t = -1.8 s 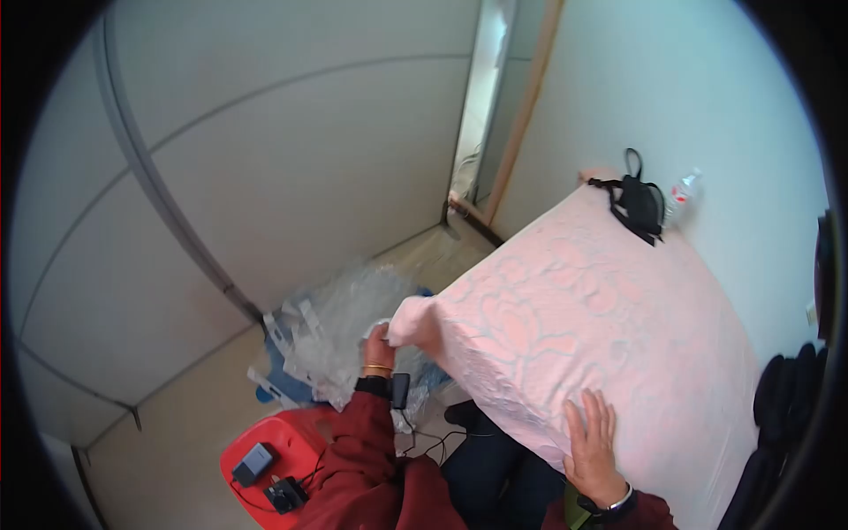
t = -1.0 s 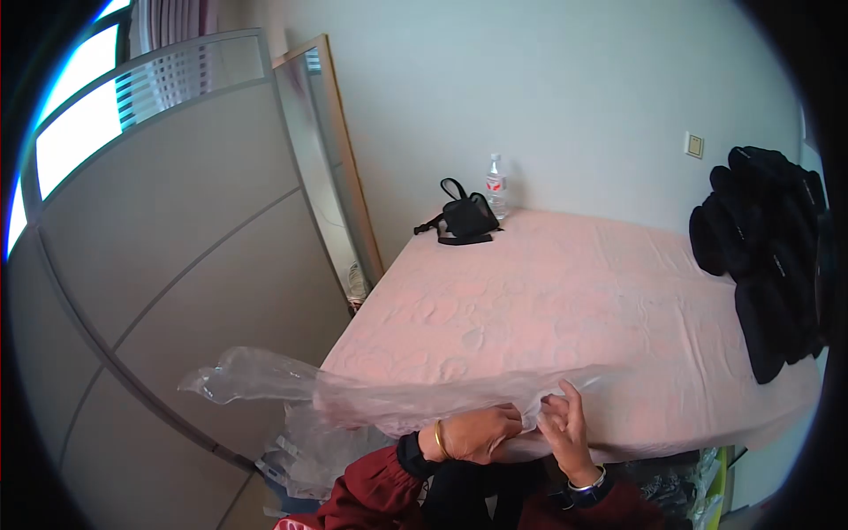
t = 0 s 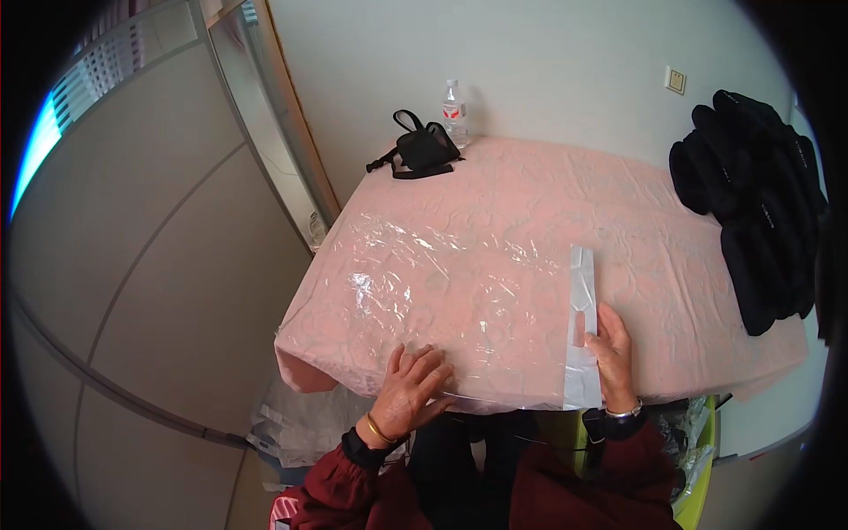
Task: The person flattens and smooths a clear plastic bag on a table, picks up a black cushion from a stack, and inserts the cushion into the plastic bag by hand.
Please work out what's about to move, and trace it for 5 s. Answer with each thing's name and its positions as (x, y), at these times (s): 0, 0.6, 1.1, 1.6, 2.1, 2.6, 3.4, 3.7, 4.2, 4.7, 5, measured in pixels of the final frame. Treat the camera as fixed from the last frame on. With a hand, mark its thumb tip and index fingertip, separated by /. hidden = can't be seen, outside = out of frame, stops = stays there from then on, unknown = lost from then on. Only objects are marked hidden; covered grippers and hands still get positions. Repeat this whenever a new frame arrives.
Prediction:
clear plastic bag with white handle strip: (444, 315) (444, 320) (462, 313) (465, 313) (459, 312) (461, 310) (465, 312) (467, 308) (459, 315) (459, 310) (473, 316)
left hand: (448, 398)/(451, 367) (445, 372)/(450, 357) (341, 348)/(344, 337) (368, 365)/(380, 342) (555, 394)/(542, 339) (360, 344)/(342, 310) (356, 341)/(340, 309) (356, 343)/(340, 311) (550, 374)/(531, 325) (419, 390)/(378, 336) (397, 396)/(351, 342)
right hand: (588, 336)/(597, 307) (557, 403)/(558, 363) (562, 401)/(569, 356) (566, 387)/(577, 345) (538, 385)/(555, 332) (543, 392)/(562, 331) (563, 375)/(570, 335) (567, 378)/(577, 338) (520, 381)/(536, 331) (531, 396)/(547, 334) (545, 408)/(558, 349)

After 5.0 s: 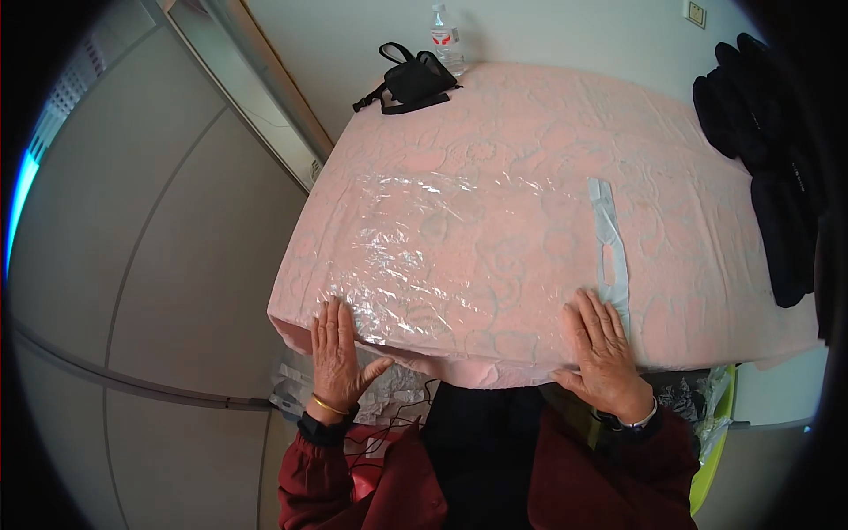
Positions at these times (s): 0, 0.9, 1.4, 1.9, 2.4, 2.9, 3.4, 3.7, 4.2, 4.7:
clear plastic bag with white handle strip: (474, 268) (476, 272) (483, 301) (476, 305) (489, 290) (494, 319) (484, 323) (487, 321) (516, 278) (533, 279)
left hand: (395, 361)/(341, 304) (421, 326)/(388, 268) (386, 347)/(350, 300) (558, 386)/(544, 311) (417, 320)/(387, 261) (407, 357)/(370, 300) (553, 376)/(540, 307) (443, 335)/(412, 271) (376, 349)/(339, 312) (505, 427)/(501, 409)
right hand: (558, 375)/(574, 309) (552, 367)/(580, 286) (570, 394)/(603, 329) (536, 379)/(551, 312) (586, 375)/(611, 289) (585, 388)/(611, 317) (564, 372)/(592, 295) (575, 370)/(605, 291) (609, 338)/(646, 286) (624, 337)/(650, 304)

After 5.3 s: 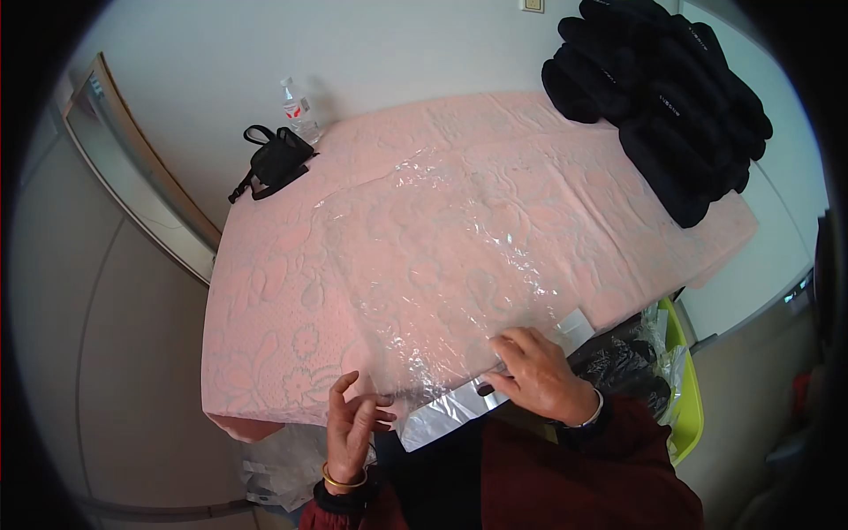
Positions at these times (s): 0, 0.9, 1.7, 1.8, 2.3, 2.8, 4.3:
clear plastic bag with white handle strip: (431, 285) (415, 278) (397, 272) (398, 275) (402, 300) (401, 286) (388, 309)
left hand: (377, 399)/(370, 377) (338, 395)/(337, 381) (381, 404)/(327, 343) (378, 408)/(321, 347) (389, 447)/(329, 397) (422, 412)/(378, 349) (393, 389)/(347, 333)
right hand: (491, 373)/(497, 341) (503, 358)/(516, 298) (480, 379)/(480, 303) (482, 383)/(483, 308) (476, 403)/(482, 336) (459, 382)/(463, 312) unknown

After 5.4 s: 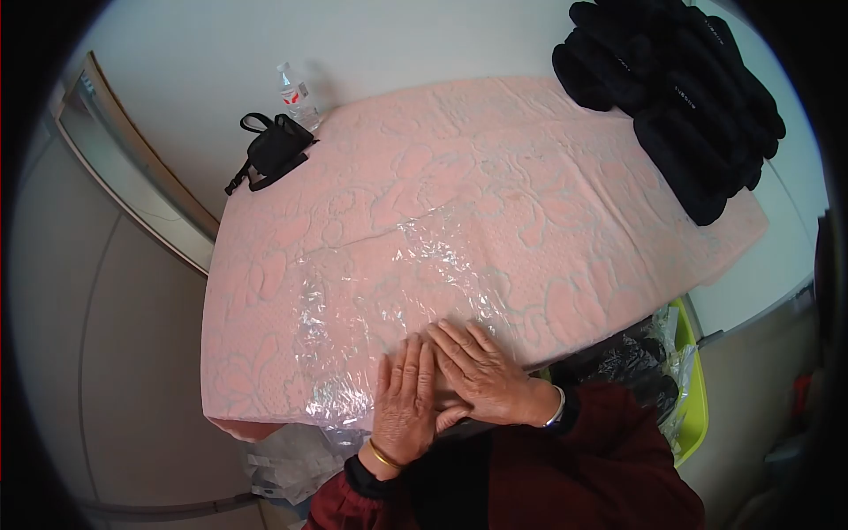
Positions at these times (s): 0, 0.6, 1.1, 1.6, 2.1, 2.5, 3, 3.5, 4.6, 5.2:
clear plastic bag with white handle strip: (404, 344) (401, 341) (415, 388) (417, 390) (420, 397) (421, 402) (422, 409) (419, 385) (436, 329) (427, 306)
left hand: (469, 408)/(425, 345) (373, 408)/(314, 357) (381, 448)/(327, 394) (363, 434)/(303, 384) (412, 407)/(371, 345) (344, 389)/(299, 342) (416, 391)/(378, 325) (381, 373)/(343, 311) (347, 416)/(345, 402) (328, 399)/(275, 367)

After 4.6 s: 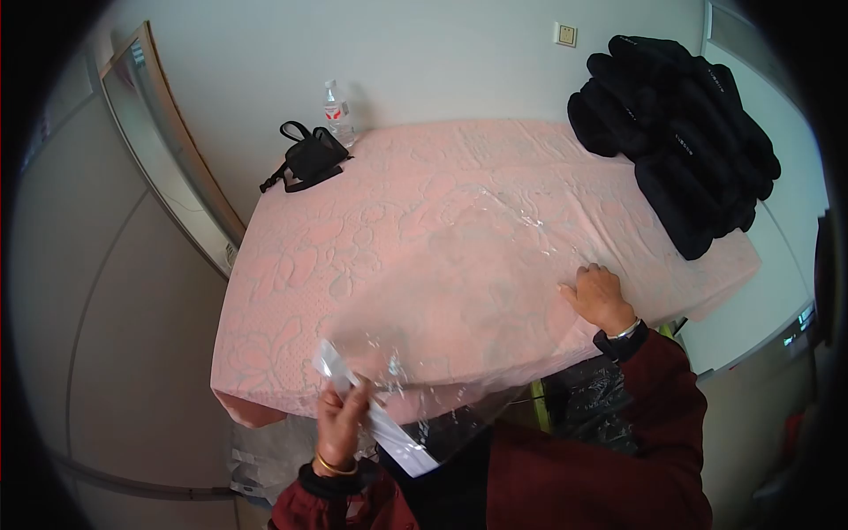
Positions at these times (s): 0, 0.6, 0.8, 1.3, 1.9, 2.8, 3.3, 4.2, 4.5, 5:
clear plastic bag with white handle strip: (450, 325) (447, 299) (462, 295) (454, 296) (442, 308) (442, 297) (398, 312) (441, 309) (442, 312) (428, 300)
left hand: (364, 392)/(363, 381) (345, 378)/(301, 340) (358, 375)/(332, 338) (350, 371)/(338, 346) (292, 363)/(278, 341) (366, 390)/(363, 354) (363, 385)/(371, 367) (367, 361)/(373, 348) (402, 402)/(414, 379) (382, 395)/(387, 375)
right hand: (561, 292)/(582, 278) (454, 391)/(452, 336) (400, 433)/(388, 367) (526, 371)/(527, 295) (511, 384)/(525, 329) (557, 334)/(568, 289) (503, 385)/(503, 345) (563, 329)/(566, 297) (566, 319)/(572, 293) (549, 341)/(555, 332)

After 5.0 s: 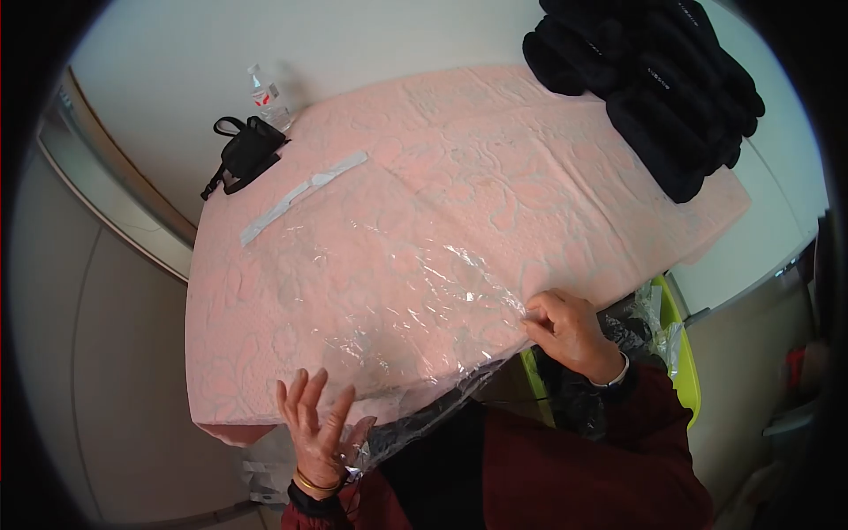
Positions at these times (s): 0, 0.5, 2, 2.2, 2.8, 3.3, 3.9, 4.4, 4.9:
clear plastic bag with white handle strip: (378, 298) (361, 286) (347, 287) (347, 281) (348, 289) (347, 314) (357, 289) (356, 300) (365, 292)
left hand: (349, 411)/(347, 391) (316, 399)/(319, 380) (413, 385)/(387, 341) (416, 383)/(366, 335) (343, 420)/(279, 390) (385, 427)/(329, 385) (349, 405)/(286, 357) (294, 442)/(262, 428) (269, 393)/(242, 369)
right hand: (528, 322)/(534, 311) (500, 330)/(498, 303) (435, 371)/(421, 321) (431, 396)/(423, 317) (462, 399)/(460, 320) (439, 407)/(434, 331) (481, 365)/(461, 296) (481, 375)/(465, 325) (492, 396)/(470, 365)

